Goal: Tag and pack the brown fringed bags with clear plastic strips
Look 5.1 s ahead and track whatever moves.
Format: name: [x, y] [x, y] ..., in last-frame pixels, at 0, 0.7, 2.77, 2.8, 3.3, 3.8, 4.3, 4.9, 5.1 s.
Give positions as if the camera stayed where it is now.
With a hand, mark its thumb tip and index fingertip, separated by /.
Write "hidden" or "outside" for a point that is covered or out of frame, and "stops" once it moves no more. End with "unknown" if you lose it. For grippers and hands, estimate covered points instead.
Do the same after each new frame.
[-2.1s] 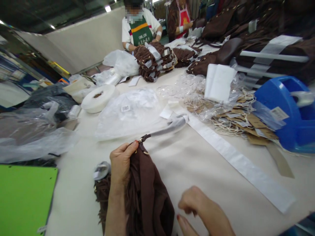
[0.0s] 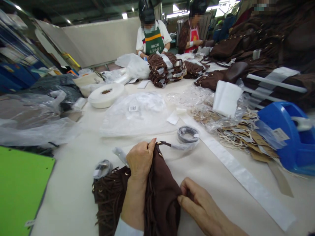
brown fringed bag: [142, 195] [142, 201] [147, 197] [146, 197] [146, 197] [146, 197] [144, 191] [131, 191] [138, 197]
coiled plastic-wrapped bag strap: [188, 134] [188, 134] [188, 134] [188, 134] [188, 134] [188, 134] [186, 130] [185, 126] [186, 126]
left hand: [152, 140]/[147, 152] [153, 141]/[148, 154] [164, 147]/[156, 155] [164, 147]/[156, 155] [158, 143]/[153, 154] [161, 143]/[155, 153] [162, 144]/[157, 153] [119, 141]/[124, 141] [116, 143]/[123, 145]
right hand: [179, 197]/[182, 198] [174, 208]/[172, 202] [199, 213]/[198, 221] [198, 212]/[194, 212] [183, 208]/[177, 208] unknown

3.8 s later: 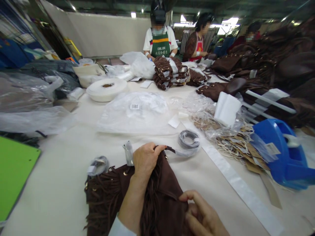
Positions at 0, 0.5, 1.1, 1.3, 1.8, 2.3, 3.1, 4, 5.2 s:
brown fringed bag: [142, 198] [140, 192] [131, 191] [136, 198] [138, 220] [133, 226] outside [140, 219] [137, 221]
coiled plastic-wrapped bag strap: [189, 139] [188, 133] [186, 129] stops
left hand: [162, 143]/[155, 153] [163, 144]/[157, 153] [122, 136]/[126, 137] [117, 138]/[123, 141] [126, 138]/[132, 146] [159, 228]/[160, 200] [167, 231]/[162, 196] outside/[162, 229] outside

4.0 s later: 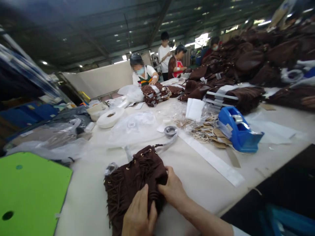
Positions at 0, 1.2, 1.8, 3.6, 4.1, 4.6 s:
brown fringed bag: [136, 187] [136, 190] [138, 194] [131, 202] [133, 201] [135, 198]
left hand: [148, 204]/[147, 185] [142, 222]/[151, 200] outside/[119, 225] outside outside outside/[107, 231]
right hand: [159, 184]/[160, 170] [168, 178]/[166, 175] [171, 187]/[155, 179] unknown

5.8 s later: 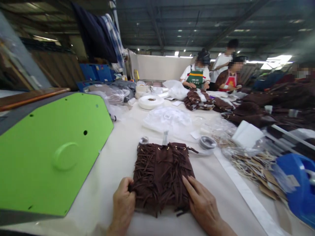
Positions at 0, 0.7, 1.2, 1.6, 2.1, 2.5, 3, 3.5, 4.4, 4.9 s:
left hand: [131, 193]/[133, 187] [131, 188]/[133, 184] [133, 182]/[134, 178] [131, 190]/[128, 189] [125, 195]/[128, 192] [127, 190]/[135, 179] [126, 195]/[131, 193] [128, 192]/[144, 181] [156, 213]/[157, 188] [154, 211]/[154, 200]
right hand: [192, 191]/[182, 178] [194, 190]/[185, 177] [192, 189]/[185, 176] [197, 188]/[186, 179] [195, 187]/[184, 179] [194, 185]/[186, 179] [201, 189]/[189, 178] [192, 193]/[179, 183] [161, 215]/[162, 198] [165, 201]/[165, 195]

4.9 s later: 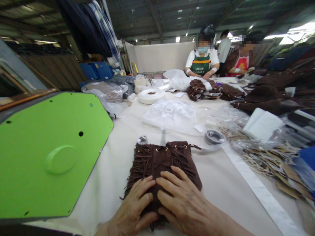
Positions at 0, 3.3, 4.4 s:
brown fringed bag: [162, 180] [168, 168] [165, 159]
left hand: [153, 212]/[153, 200] [169, 147]/[168, 148] [174, 139]/[169, 143]
right hand: [163, 204]/[163, 198] [166, 184]/[164, 168] [208, 162]/[211, 169]

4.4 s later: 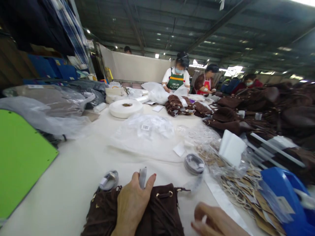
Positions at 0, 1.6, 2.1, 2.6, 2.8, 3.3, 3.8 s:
brown fringed bag: [135, 216] hidden hidden [147, 228] outside outside outside

